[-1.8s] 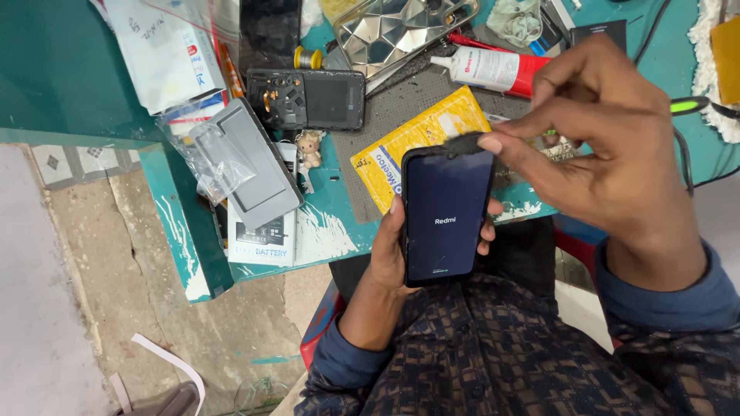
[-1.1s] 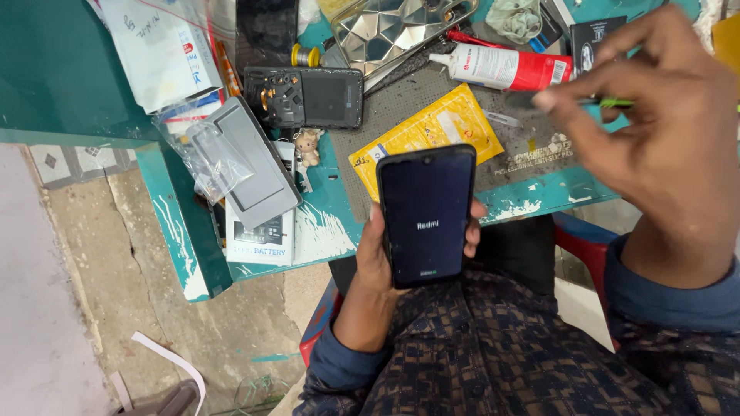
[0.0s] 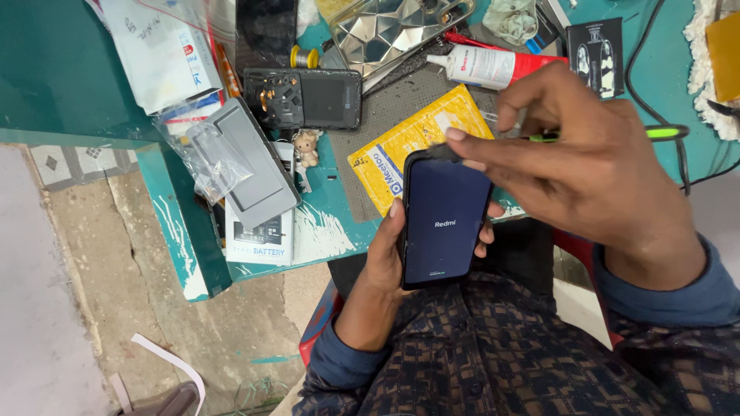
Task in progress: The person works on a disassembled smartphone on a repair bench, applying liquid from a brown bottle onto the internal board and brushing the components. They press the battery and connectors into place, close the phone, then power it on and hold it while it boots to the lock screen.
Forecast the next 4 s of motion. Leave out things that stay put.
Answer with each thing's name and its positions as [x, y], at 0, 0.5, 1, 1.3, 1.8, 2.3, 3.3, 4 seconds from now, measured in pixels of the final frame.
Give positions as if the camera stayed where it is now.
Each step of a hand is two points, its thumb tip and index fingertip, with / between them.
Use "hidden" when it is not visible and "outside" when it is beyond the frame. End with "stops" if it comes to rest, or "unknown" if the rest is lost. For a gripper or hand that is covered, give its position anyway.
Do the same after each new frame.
black Redmi smartphone: [445, 220] [442, 217] [441, 218] [445, 220] [417, 220] [435, 224] [442, 226] [443, 225]
green and black toothbrush: [558, 140] [575, 135] [550, 140] [555, 137] [622, 139] [573, 142] stops
left hand: [391, 198]/[471, 178] [393, 197]/[470, 183] [389, 200]/[467, 181] [395, 200]/[472, 185] [355, 209]/[448, 182] [382, 209]/[466, 186] [393, 212]/[472, 194] [387, 205]/[470, 194]
right hand: [486, 168]/[461, 144] [487, 165]/[477, 148] [482, 171]/[460, 147] [481, 177]/[464, 151] [524, 154]/[526, 130] [478, 173]/[482, 148] [496, 178]/[493, 153] [484, 180]/[482, 155]

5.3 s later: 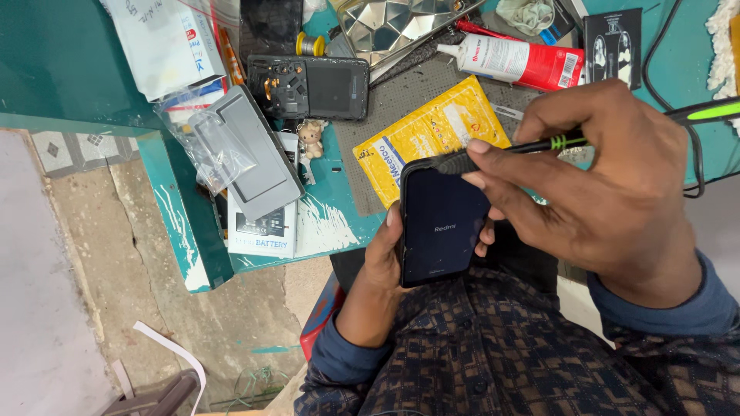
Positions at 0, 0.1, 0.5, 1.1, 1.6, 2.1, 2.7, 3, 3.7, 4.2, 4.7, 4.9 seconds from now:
black Redmi smartphone: [445, 222] [446, 221] [447, 222] [449, 218] [446, 214] [444, 196] [409, 178] [405, 176] [404, 169] [432, 148] stops
green and black toothbrush: [587, 138] [593, 136] [603, 130] [607, 134] [617, 125] [595, 118] [605, 97] [586, 124] stops
left hand: [386, 207]/[473, 190] [388, 205]/[473, 188] [389, 209]/[475, 190] [393, 205]/[477, 186] [394, 198]/[471, 185] [400, 185]/[466, 160] [349, 163]/[430, 131] [345, 161]/[426, 125] [345, 160]/[416, 122] [380, 148]/[414, 125] [394, 148]/[411, 122] [396, 153]/[411, 125]
right hand: [482, 180]/[488, 152] [491, 178]/[496, 148] [497, 182]/[503, 150] [507, 185]/[516, 168] [483, 173]/[492, 138] [476, 143]/[479, 110] [555, 91]/[560, 79] [568, 106]/[574, 100] [525, 143]/[524, 138] [450, 167]/[447, 149] [471, 143]/[456, 134] [473, 147]/[457, 138]

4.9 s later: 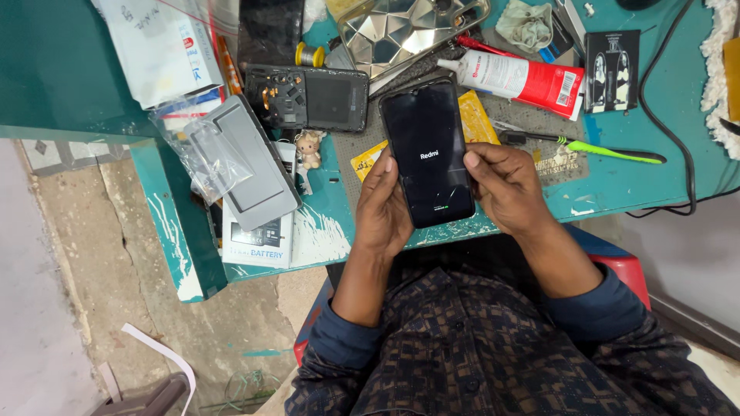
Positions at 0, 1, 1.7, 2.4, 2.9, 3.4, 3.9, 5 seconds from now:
black Redmi smartphone: [428, 155] [443, 196] [446, 232] [435, 217] [431, 222] [422, 223] [407, 205] [416, 197]
left hand: [394, 162]/[409, 134] [401, 201]/[427, 172] [402, 244]/[425, 204] [391, 228]/[416, 195] [387, 233]/[413, 202] [383, 236]/[404, 202] [373, 226]/[388, 192] [378, 227]/[397, 196]
right hand: [469, 157]/[454, 147] [492, 198]/[476, 201] [498, 231]/[476, 228] [481, 210]/[457, 210] [477, 217]/[460, 211] [470, 219]/[451, 216] outside outside

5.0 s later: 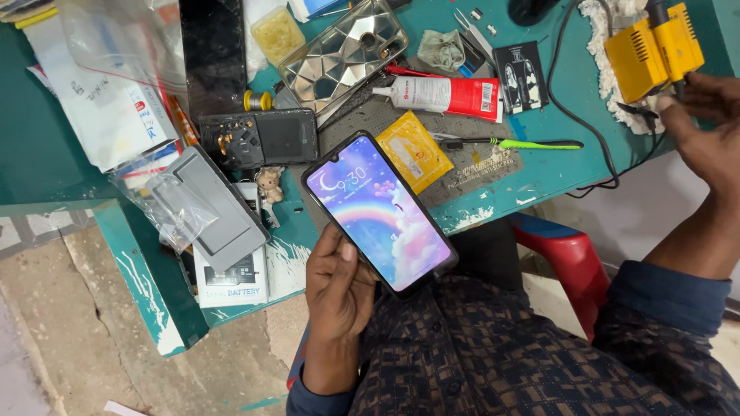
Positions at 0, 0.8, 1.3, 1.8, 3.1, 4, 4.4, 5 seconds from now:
black Redmi smartphone: [378, 213] [384, 206] [382, 206] [396, 208] [390, 207] stops
left hand: [348, 247]/[361, 215] [354, 241]/[368, 207] [352, 239]/[363, 204] [367, 239]/[379, 204] [363, 241]/[373, 206] stops
right hand: [667, 82]/[689, 61] [574, 156]/[592, 132] unknown

